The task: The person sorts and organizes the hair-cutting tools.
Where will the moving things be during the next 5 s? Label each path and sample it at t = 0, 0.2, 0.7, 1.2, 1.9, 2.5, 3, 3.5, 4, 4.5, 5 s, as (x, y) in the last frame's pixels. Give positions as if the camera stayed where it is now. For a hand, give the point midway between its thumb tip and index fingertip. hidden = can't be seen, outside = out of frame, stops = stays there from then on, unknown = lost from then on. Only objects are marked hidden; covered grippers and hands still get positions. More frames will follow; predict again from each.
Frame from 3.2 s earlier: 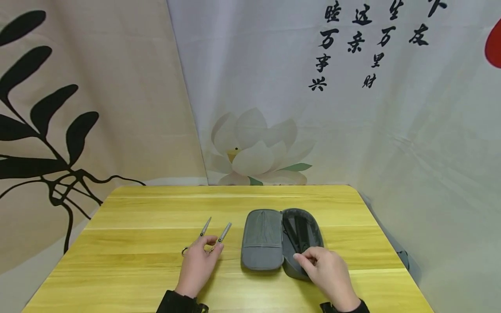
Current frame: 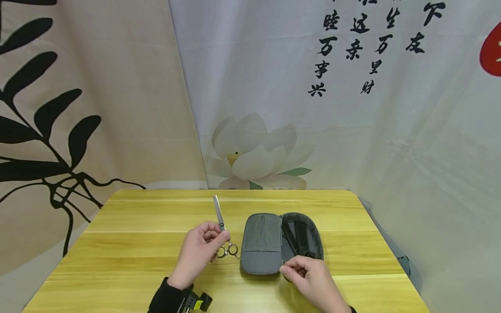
silver thinning scissors: (223, 229) (243, 237) (260, 249) (257, 246) (257, 248) (263, 249) (279, 236) (278, 236) (278, 235) (285, 241) (284, 259)
left hand: (224, 236) (244, 246) (261, 257) (259, 255) (260, 255) (258, 254) (235, 242) (246, 259) (241, 255) stops
right hand: (278, 270) (275, 270) (270, 277) (272, 277) (280, 264) (288, 256) (298, 247) (299, 247) (298, 247) (303, 248) (296, 272)

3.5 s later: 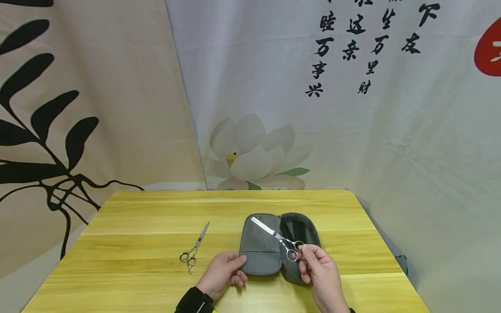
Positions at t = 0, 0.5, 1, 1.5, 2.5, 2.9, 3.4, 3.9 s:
silver thinning scissors: (277, 237) (277, 235) (284, 241) (282, 259) (284, 270) (278, 267) stops
gray zippered tool case: (279, 246) (275, 242) (273, 241) (272, 241) stops
left hand: (245, 260) (239, 256) stops
right hand: (297, 247) (297, 247) (302, 248) (295, 272) (296, 291) (288, 296) (288, 288) (288, 284)

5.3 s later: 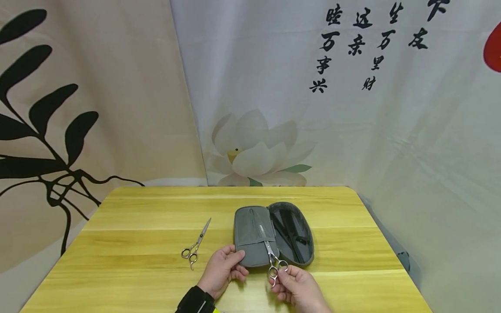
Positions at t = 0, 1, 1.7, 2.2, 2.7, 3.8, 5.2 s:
left hand: (241, 253) (242, 253) (242, 253) (252, 243) (254, 242) (240, 241) (249, 256)
right hand: (271, 273) (268, 266) (270, 263) (272, 263) (270, 265) (268, 263) (265, 259)

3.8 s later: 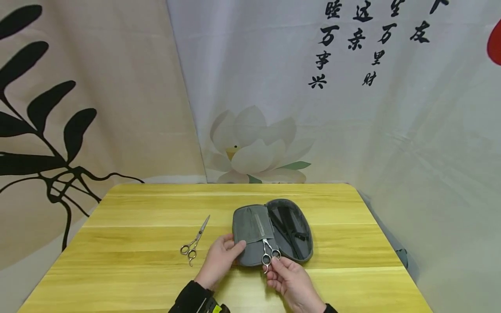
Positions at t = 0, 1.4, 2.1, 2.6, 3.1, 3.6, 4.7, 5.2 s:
left hand: (238, 238) (248, 253) (248, 253) (248, 253) (248, 254) (249, 254) (248, 255) (209, 234)
right hand: (266, 260) (263, 256) (264, 253) (261, 272) (261, 259) (259, 257) (263, 254) (264, 255)

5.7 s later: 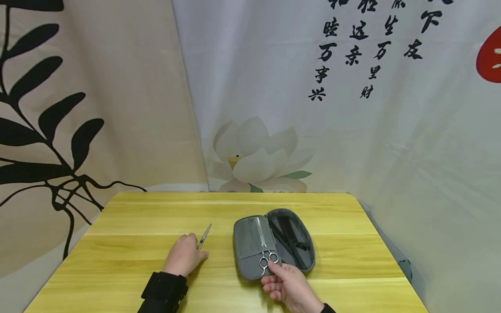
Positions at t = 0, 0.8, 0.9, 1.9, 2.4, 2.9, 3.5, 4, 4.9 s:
silver pointed cutting scissors: (199, 246) (196, 252) (196, 253) (221, 244) (241, 255) (244, 254) (254, 251) (248, 260) (251, 256)
left hand: (199, 251) (193, 258) (193, 258) (221, 243) (250, 255) (248, 252) (222, 246) (223, 249) (244, 266)
right hand: (265, 266) (264, 268) (264, 268) (262, 277) (256, 267) (260, 267) (266, 264) (262, 270) (263, 267)

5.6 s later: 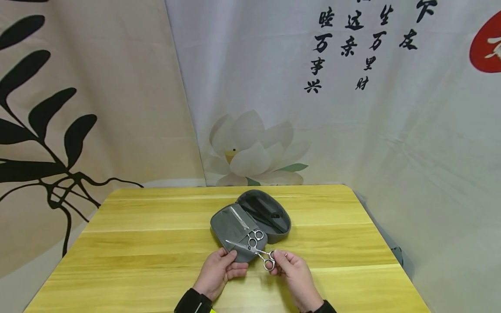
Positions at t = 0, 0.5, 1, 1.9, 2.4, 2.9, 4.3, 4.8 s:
silver pointed cutting scissors: (253, 250) (264, 254) (268, 252) (260, 251) (249, 254) (247, 253) stops
right hand: (268, 254) (280, 251) (284, 251) (275, 254) (264, 265) (259, 266) stops

